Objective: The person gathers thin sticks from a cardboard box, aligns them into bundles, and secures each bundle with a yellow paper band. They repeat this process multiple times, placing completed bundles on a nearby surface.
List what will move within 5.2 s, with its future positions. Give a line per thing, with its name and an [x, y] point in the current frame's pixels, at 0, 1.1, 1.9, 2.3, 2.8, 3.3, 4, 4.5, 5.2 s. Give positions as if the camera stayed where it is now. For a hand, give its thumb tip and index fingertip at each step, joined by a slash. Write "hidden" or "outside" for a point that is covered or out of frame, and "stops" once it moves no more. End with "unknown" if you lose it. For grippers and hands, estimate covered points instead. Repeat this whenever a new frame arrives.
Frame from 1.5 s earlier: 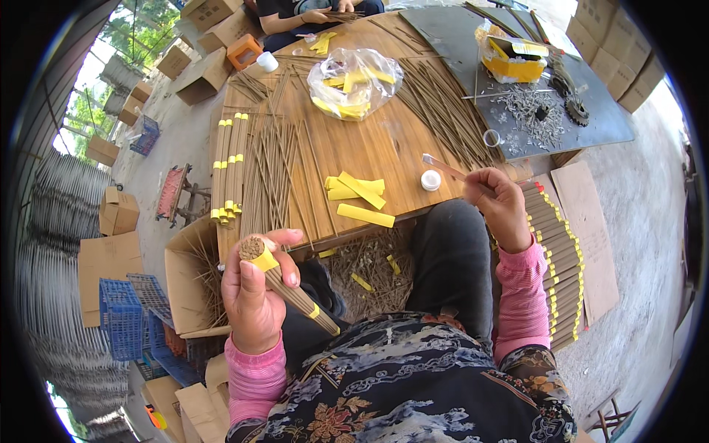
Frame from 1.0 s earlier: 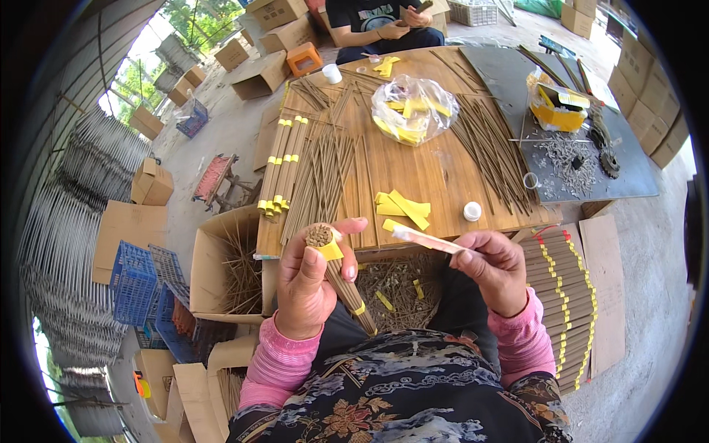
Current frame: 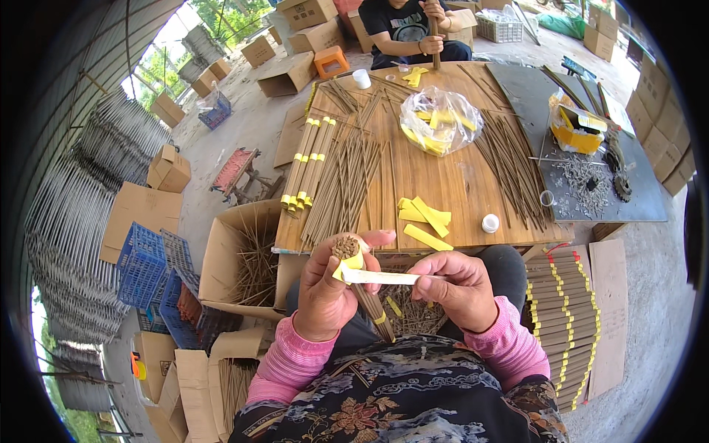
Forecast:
stick bundle with yellow bands: [370, 301] [388, 279] [390, 252] [386, 277] [389, 294] [392, 294] [388, 293] [383, 296] [346, 276]
flat glue spatula: [388, 278] [501, 226] [496, 221] stops
left hand: [330, 260]/[363, 244] [346, 241]/[368, 224] [393, 261]/[396, 235] [383, 290]/[387, 260] [375, 297]/[402, 278] [372, 290]/[411, 282] [371, 279]/[406, 265] [363, 280]/[403, 272] [278, 230]/[323, 205]
right hand: [426, 285]/[410, 276] [512, 242]/[511, 232] [405, 301]/[424, 223] [378, 308]/[387, 246] [392, 312]/[388, 261] [400, 307]/[393, 262] [393, 299]/[382, 261] [400, 295]/[377, 262] [362, 303]/[354, 293]

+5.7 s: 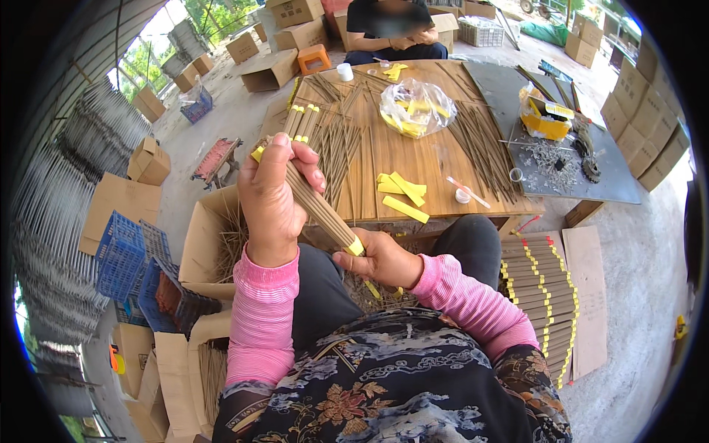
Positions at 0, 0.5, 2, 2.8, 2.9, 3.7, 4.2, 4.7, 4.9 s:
stick bundle with yellow bands: [327, 219] [341, 196] [573, 228] [529, 391] [527, 389] [525, 392] hidden hidden hidden
left hand: [277, 134]/[296, 146] [345, 230]/[372, 215] [448, 254]/[445, 231] [454, 231]/[449, 221] [453, 231]/[447, 221] [440, 235]/[434, 227] [274, 217]/[279, 221] [216, 331]/[218, 329] [224, 365]/[225, 363]
right hand: [335, 262]/[342, 258] [348, 254]/[350, 261] [547, 242]/[539, 237] [526, 384]/[524, 389] [522, 384]/[523, 390] [486, 406]/[490, 407] [544, 303]/[547, 298] [485, 220]/[484, 214] [465, 222]/[464, 214]

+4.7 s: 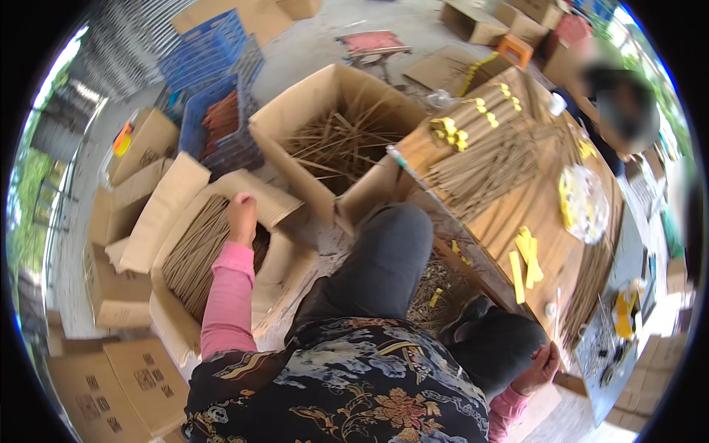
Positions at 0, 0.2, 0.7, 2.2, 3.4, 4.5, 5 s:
bunch of loose thin sticks: hidden hidden hidden hidden [177, 228] [453, 227] [500, 176]
left hand: [250, 198]/[253, 198] [226, 230]/[228, 229] [245, 285]/[242, 277] [235, 272]/[234, 270] [140, 195]/[141, 204] [397, 157]/[407, 159] [528, 190]/[519, 158]
right hand: [547, 349]/[551, 343] [538, 335]/[542, 328] [527, 321]/[530, 313] [544, 254]/[556, 244] [504, 231]/[505, 223] [447, 306]/[437, 287] [472, 266]/[489, 246]

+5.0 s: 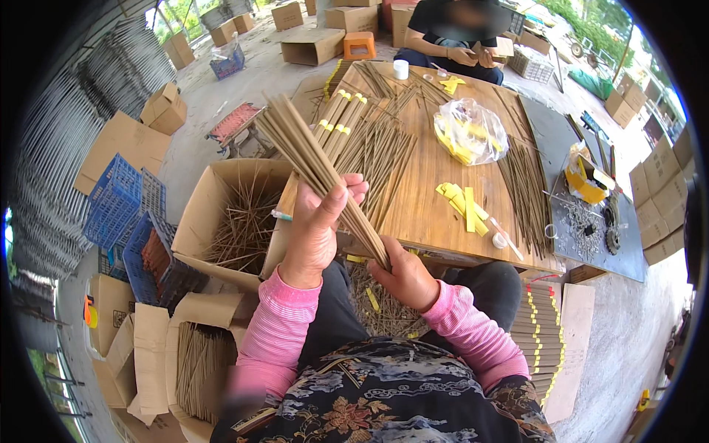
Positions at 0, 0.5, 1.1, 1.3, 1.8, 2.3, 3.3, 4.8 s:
bunch of loose thin sticks: [330, 186] [408, 157] [411, 152] [401, 148] [400, 192] [393, 217] [349, 255] [322, 257]
left hand: [337, 186]/[333, 160] [445, 145]/[430, 118] [453, 154]/[445, 142] [435, 132]/[426, 131] [398, 168]/[403, 143] [386, 195]/[394, 165] [340, 225]/[346, 220] [314, 236]/[320, 226]
right hand: [372, 266]/[375, 240] [414, 204]/[420, 187] [407, 203]/[412, 198] [403, 216]/[406, 212] [414, 243]/[403, 249] [412, 262]/[389, 262] [376, 299]/[368, 290] [358, 301]/[358, 306]

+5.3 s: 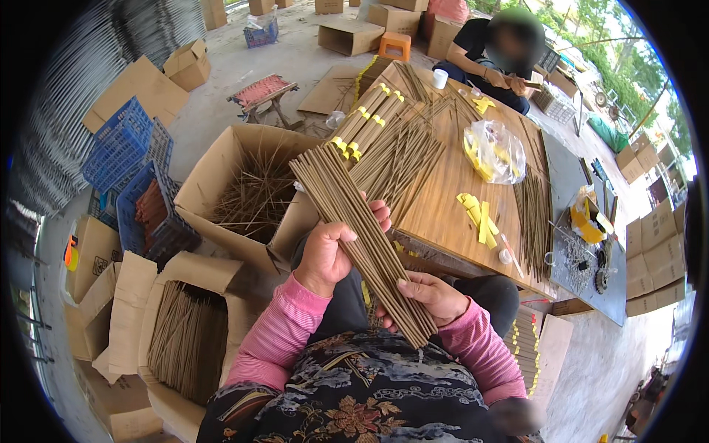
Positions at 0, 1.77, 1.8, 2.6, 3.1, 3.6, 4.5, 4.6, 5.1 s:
bunch of loose thin sticks: [366, 246] [373, 239] [372, 238] [380, 240] [381, 242] [381, 243] [381, 244] [381, 241] [385, 246]
single thin stick: hidden hidden hidden hidden hidden hidden [357, 242] [353, 237] [306, 176]
left hand: [352, 234]/[366, 197] [325, 192]/[308, 175] [320, 189]/[300, 172] [315, 156]/[314, 146] [303, 145]/[302, 141] [300, 136]/[301, 134] [292, 121]/[293, 119] [281, 115]/[283, 113] [203, 91]/[212, 91]
right hand: [403, 279]/[385, 288] [396, 306]/[393, 300] [397, 306]/[393, 299] [396, 297]/[393, 289] [392, 297]/[389, 289] [392, 300]/[389, 291] [395, 302]/[391, 292] [395, 301]/[392, 292] [407, 304]/[400, 295]

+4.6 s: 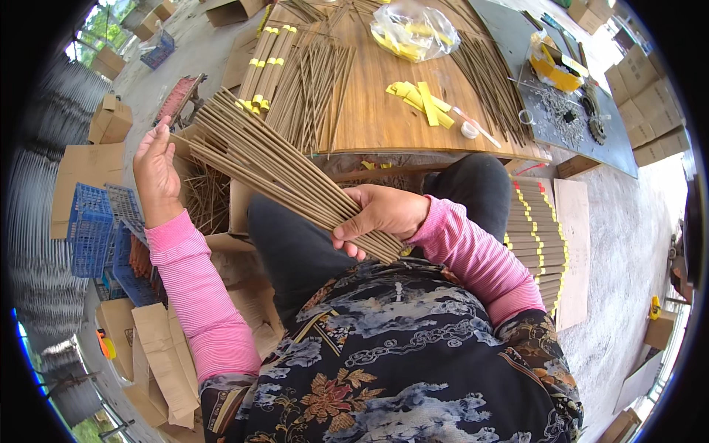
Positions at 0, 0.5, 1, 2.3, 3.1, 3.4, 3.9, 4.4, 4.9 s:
bunch of loose thin sticks: [294, 179] [303, 181] [347, 166] [358, 131] [334, 151] [330, 154] [331, 162] [331, 161] [322, 170]
single thin stick: [269, 189] [195, 162] [304, 58] hidden hidden hidden hidden hidden hidden
left hand: [160, 124]/[164, 120] [96, 154]/[106, 146] [156, 35]/[170, 29] [332, 114]/[337, 104] [326, 132]/[335, 119] [308, 122]/[307, 109] [303, 126]/[301, 115] [301, 126]/[300, 119] [258, 108]/[261, 105]
right hand: [338, 235]/[333, 225] [354, 232]/[345, 224] [374, 222]/[369, 214] [388, 199]/[379, 192] [376, 208]/[366, 211] [377, 214]/[368, 216] [378, 218]/[370, 221] [376, 222]/[368, 226] [374, 227]/[365, 230]

